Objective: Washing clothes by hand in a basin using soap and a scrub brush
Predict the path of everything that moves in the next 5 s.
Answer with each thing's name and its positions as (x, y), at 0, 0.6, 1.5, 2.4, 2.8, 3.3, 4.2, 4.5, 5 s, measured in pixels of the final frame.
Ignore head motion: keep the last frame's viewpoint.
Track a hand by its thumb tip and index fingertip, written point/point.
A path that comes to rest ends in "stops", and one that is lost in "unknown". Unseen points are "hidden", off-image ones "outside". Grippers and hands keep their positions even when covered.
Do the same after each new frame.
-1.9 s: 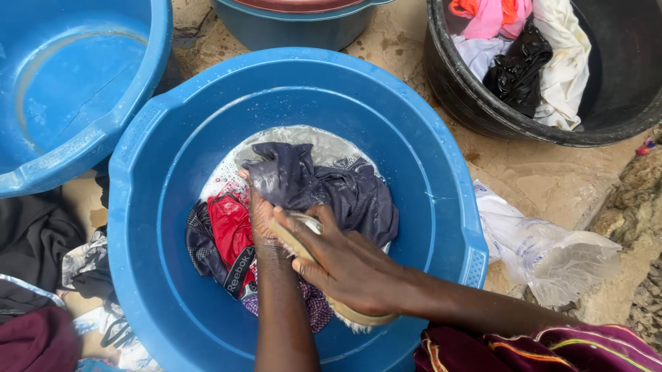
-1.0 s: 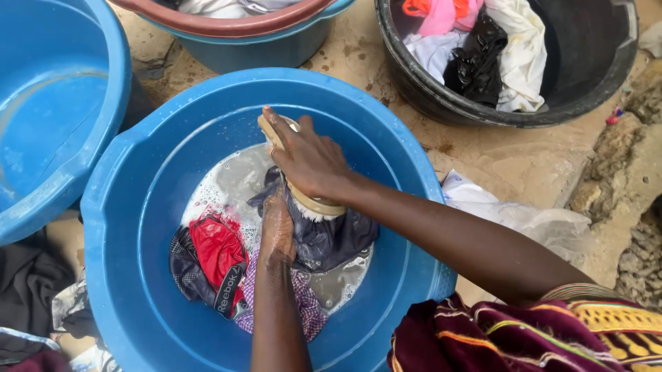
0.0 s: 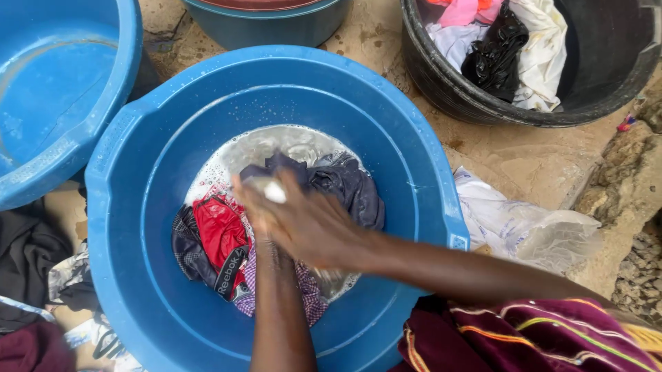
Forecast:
tan scrub brush with white bristles: (290, 219) (286, 183) (338, 144) (361, 176) (375, 151) (375, 174) (313, 238) (313, 246) (324, 246)
dark purple-gray garment: (321, 186) (338, 204) (313, 203) (328, 205) (327, 200) (322, 209) (280, 171) (282, 168) (288, 168)
left hand: (246, 165)/(278, 166) (287, 167)/(306, 166) (258, 158)/(276, 157) (321, 188)/(322, 173) (325, 194)/(347, 175) (308, 171)/(337, 181) (227, 172)/(250, 148) (241, 169)/(257, 139) (242, 166)/(255, 135)
right hand: (270, 214)/(242, 179) (259, 170)/(240, 127) (321, 136)/(306, 96) (340, 160)/(329, 140) (360, 136)/(356, 121) (359, 171)/(342, 124) (290, 250)/(272, 186) (291, 260)/(267, 204) (299, 263)/(274, 208)

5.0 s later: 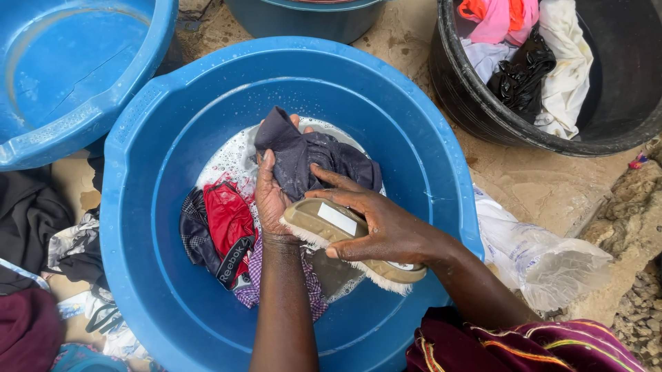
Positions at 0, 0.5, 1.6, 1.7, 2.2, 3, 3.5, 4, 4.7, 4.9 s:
tan scrub brush with white bristles: (350, 242) (342, 253) (363, 219) (362, 224) (309, 142) (336, 215) (339, 156) (353, 153) (378, 222) (378, 214)
dark purple-gray garment: (312, 160) (315, 165) (307, 166) (306, 165) (325, 216) (349, 185) (333, 226) (328, 210) (305, 187) (303, 187)
left hand: (269, 152)/(283, 122) (281, 147)/(293, 121) (292, 162)/(302, 154) (292, 162)/(302, 154) (301, 158)/(315, 151) (291, 149)/(293, 155) (323, 158)/(340, 168) (323, 146)/(333, 185) (253, 144)/(276, 143) (251, 144)/(272, 143)
right hand: (325, 255)/(301, 198) (325, 274)/(287, 214) (333, 224)/(322, 176) (334, 224)/(327, 178) (280, 123)/(275, 76) (307, 196)/(298, 149) (308, 142)/(299, 96) (326, 131)/(323, 84) (338, 197)/(345, 152) (338, 194)/(344, 150)

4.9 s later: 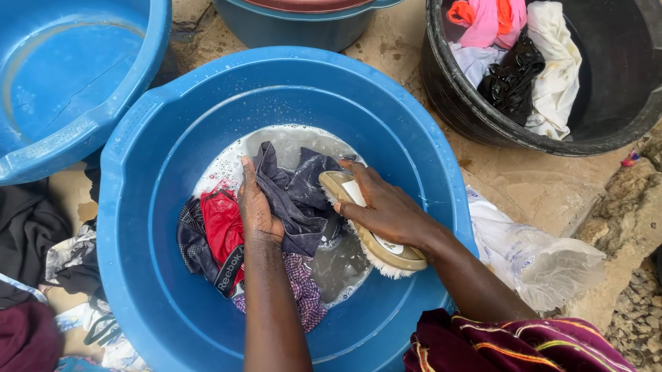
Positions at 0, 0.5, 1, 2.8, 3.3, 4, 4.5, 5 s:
tan scrub brush with white bristles: (371, 222) (365, 205) (362, 186) (429, 64) (387, 137) (385, 152) (383, 154) (380, 156)
dark purple-gray garment: (298, 196) (294, 195) (334, 200) (308, 161) (294, 179) (306, 169) (269, 171) (268, 171)
left hand: (245, 155)/(266, 153) (245, 160)/(261, 158) (305, 135)/(334, 127) (228, 171)/(228, 176) (240, 185)/(234, 177) (290, 187)/(287, 190) (195, 175)/(197, 181) (193, 174)/(196, 179)
right hand: (331, 204)/(337, 159) (336, 198)/(347, 145) (350, 185)/(345, 145) (429, 52)/outside (366, 130)/(362, 98) (363, 138)/(375, 116) (359, 140)/(377, 117) (358, 144)/(373, 120)

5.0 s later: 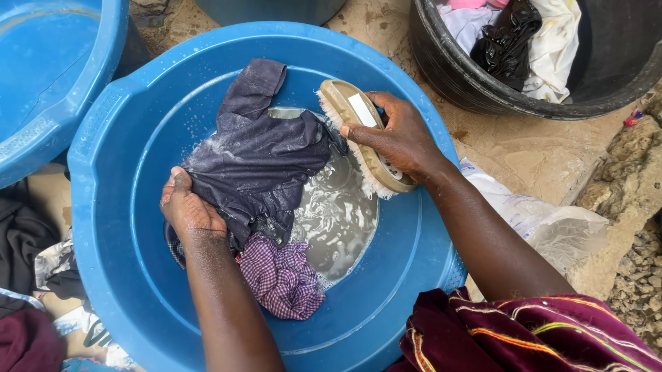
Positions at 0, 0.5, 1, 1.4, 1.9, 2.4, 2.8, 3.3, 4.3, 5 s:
tan scrub brush with white bristles: (365, 137) (364, 139) (365, 139) (366, 133) (368, 129) (368, 121) (369, 119) (367, 123) stops
dark purple-gray garment: (253, 160) (255, 160) (259, 158) (256, 156) (266, 156) (225, 136) (242, 162) (247, 160) (246, 156) (231, 167)
left hand: (175, 169)/(178, 174) (177, 169)/(180, 173) (183, 166)/(182, 172) (278, 147)/(275, 139) (288, 158)/(283, 154) (163, 162)/(152, 155) (206, 166)/(193, 158) (230, 169)/(209, 162) (234, 184)/(223, 181) (181, 181)/(178, 180)
right hand: (339, 126)/(355, 98) (335, 128)/(352, 101) (334, 128)/(349, 102) (338, 120)/(354, 95) (343, 117)/(359, 91) (350, 110)/(362, 71) (346, 110)/(358, 76) (345, 110)/(356, 76) (341, 112)/(353, 77) (347, 118)/(352, 80)

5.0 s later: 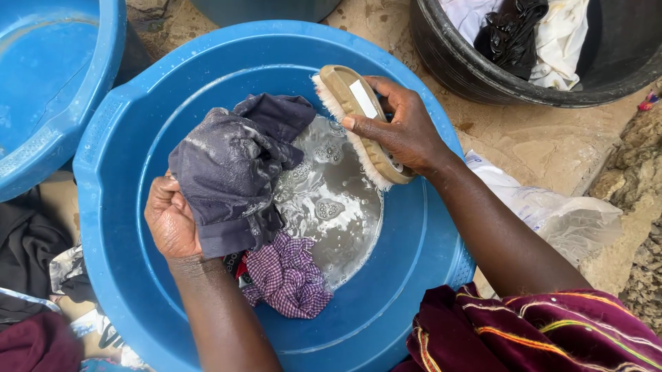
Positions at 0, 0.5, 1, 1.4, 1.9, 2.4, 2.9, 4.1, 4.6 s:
tan scrub brush with white bristles: (363, 125) (370, 136) (366, 117) (356, 136) (353, 138) (356, 136) (356, 129) (296, 115) (298, 130)
dark purple-gray garment: (233, 170) (264, 196) (309, 189) (309, 193) (289, 182) (290, 185) (307, 180) (326, 198) (320, 198)
left hand: (184, 186)/(181, 186) (169, 155)/(178, 145) (265, 187)/(231, 171) (277, 190)/(259, 186) (228, 169)/(233, 163) (246, 177)/(238, 184) (309, 165)/(256, 144) (273, 157)/(283, 154) (293, 152)/(298, 155)
right hand: (345, 118)/(349, 79) (368, 119)/(339, 102) (354, 105)/(359, 74) (336, 126)/(336, 93) (334, 130)/(340, 96) (334, 127)/(338, 96) (341, 120)/(337, 87) (269, 110)/(248, 69) (275, 122)/(260, 71)

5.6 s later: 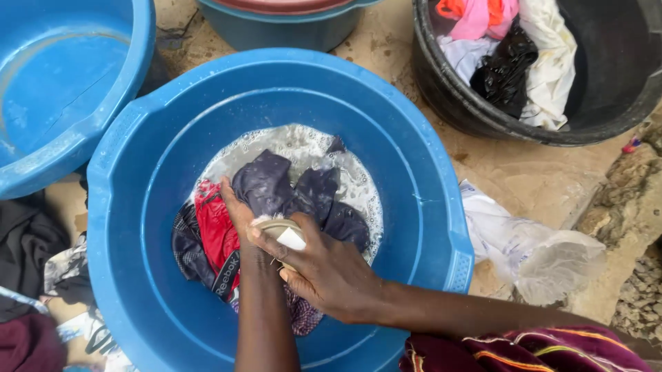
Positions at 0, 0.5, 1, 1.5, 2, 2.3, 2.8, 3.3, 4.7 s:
tan scrub brush with white bristles: (295, 248) (302, 193) (291, 240) (297, 237) (346, 154) (349, 173) stops
dark purple-gray garment: (300, 196) (300, 204) (288, 190) (312, 198) (310, 215) (288, 197) (283, 187) (270, 175) (262, 241)
left hand: (242, 171)/(267, 170) (261, 156)/(279, 163) (247, 164)/(269, 165) (281, 161)/(298, 165) (268, 161)/(268, 172) (235, 172)/(222, 164) (225, 170)/(223, 167) (248, 169)/(254, 172) (225, 198)/(255, 146)
right hand: (283, 256)/(257, 222) (285, 202)/(263, 159) (286, 257)/(247, 228) (284, 243)/(258, 203) (320, 136)/(317, 91) (330, 261)/(267, 211) (297, 189)/(280, 161) (297, 130)/(295, 115) (275, 257)/(253, 262)

